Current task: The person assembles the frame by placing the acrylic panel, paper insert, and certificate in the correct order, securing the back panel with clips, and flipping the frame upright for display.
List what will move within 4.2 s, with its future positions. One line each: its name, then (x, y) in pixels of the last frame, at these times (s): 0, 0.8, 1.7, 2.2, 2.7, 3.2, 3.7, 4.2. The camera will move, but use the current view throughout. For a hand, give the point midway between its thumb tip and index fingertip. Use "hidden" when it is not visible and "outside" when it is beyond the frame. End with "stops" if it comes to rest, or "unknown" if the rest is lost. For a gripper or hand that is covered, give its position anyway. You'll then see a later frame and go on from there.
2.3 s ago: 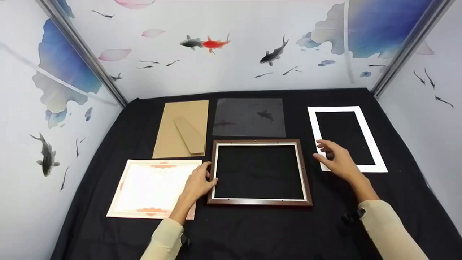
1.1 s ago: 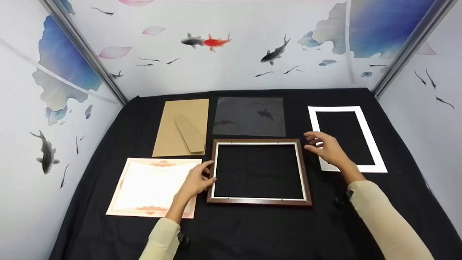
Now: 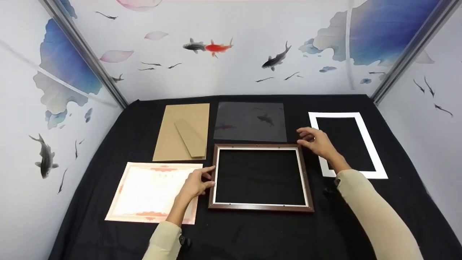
right hand: (301, 137) (297, 137) (291, 133) (287, 135) stops

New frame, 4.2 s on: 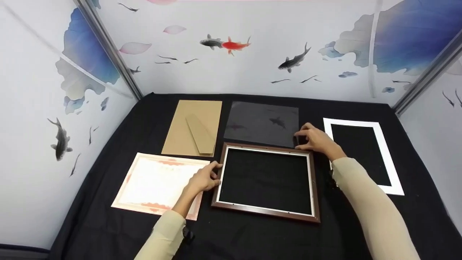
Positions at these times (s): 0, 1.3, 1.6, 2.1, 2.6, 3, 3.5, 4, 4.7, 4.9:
clear acrylic panel: (263, 123) (262, 120) (262, 112) (261, 107) (260, 107) (263, 106) (281, 118) (305, 125) (278, 136) (278, 138)
left hand: (224, 174) (225, 174) (224, 174) (225, 174) (225, 174) (224, 174) (224, 173) (224, 173) (233, 146) (235, 143)
right hand: (298, 143) (300, 137) (303, 125) (302, 117) (301, 116) (300, 108) (320, 89) (349, 93) (338, 109) (336, 110)

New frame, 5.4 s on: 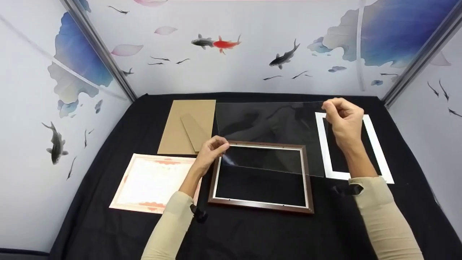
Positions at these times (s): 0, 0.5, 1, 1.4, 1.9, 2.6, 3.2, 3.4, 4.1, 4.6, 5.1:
clear acrylic panel: (270, 136) (264, 144) (263, 141) (263, 145) (265, 150) (262, 159) (260, 170) stops
left hand: (231, 146) (226, 150) (226, 152) (226, 155) (225, 159) (221, 164) (221, 169) (222, 172) stops
right hand: (326, 107) (319, 118) (307, 149) (307, 157) (309, 162) (303, 175) (305, 179) (306, 181) (305, 180) (307, 179) (310, 178)

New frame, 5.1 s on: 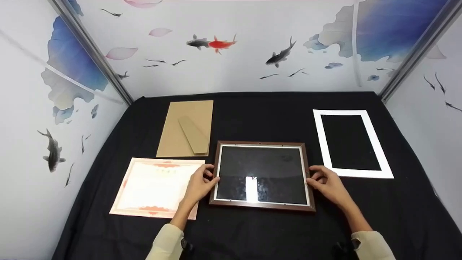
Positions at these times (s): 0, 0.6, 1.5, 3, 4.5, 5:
clear acrylic panel: (261, 173) (261, 173) (262, 171) (263, 159) stops
brown wooden picture frame: (261, 174) (261, 174) (262, 172) (263, 160) stops
left hand: (221, 174) (220, 174) (220, 171) (222, 161) (222, 166) (223, 160)
right hand: (310, 176) (309, 175) (311, 172) (309, 161) (330, 158) (338, 157)

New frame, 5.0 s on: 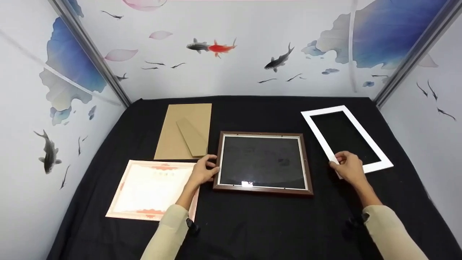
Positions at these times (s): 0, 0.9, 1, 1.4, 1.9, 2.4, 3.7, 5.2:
white paper mat insert: (345, 140) (309, 125) (305, 127) (292, 129) (277, 138) (268, 145) (260, 163) (261, 160)
right hand: (335, 160) (315, 157) (312, 158) (303, 163) (295, 172) (291, 176) (287, 188) (295, 177)

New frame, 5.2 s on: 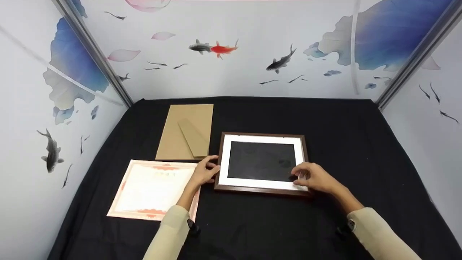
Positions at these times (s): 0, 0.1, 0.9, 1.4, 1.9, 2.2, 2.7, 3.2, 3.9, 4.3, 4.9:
left hand: (223, 163) (223, 163) (223, 165) (223, 165) (214, 165) (193, 168) (142, 181) (121, 192) (126, 199) (124, 198) (122, 197)
right hand: (296, 179) (301, 175) (308, 172) stops

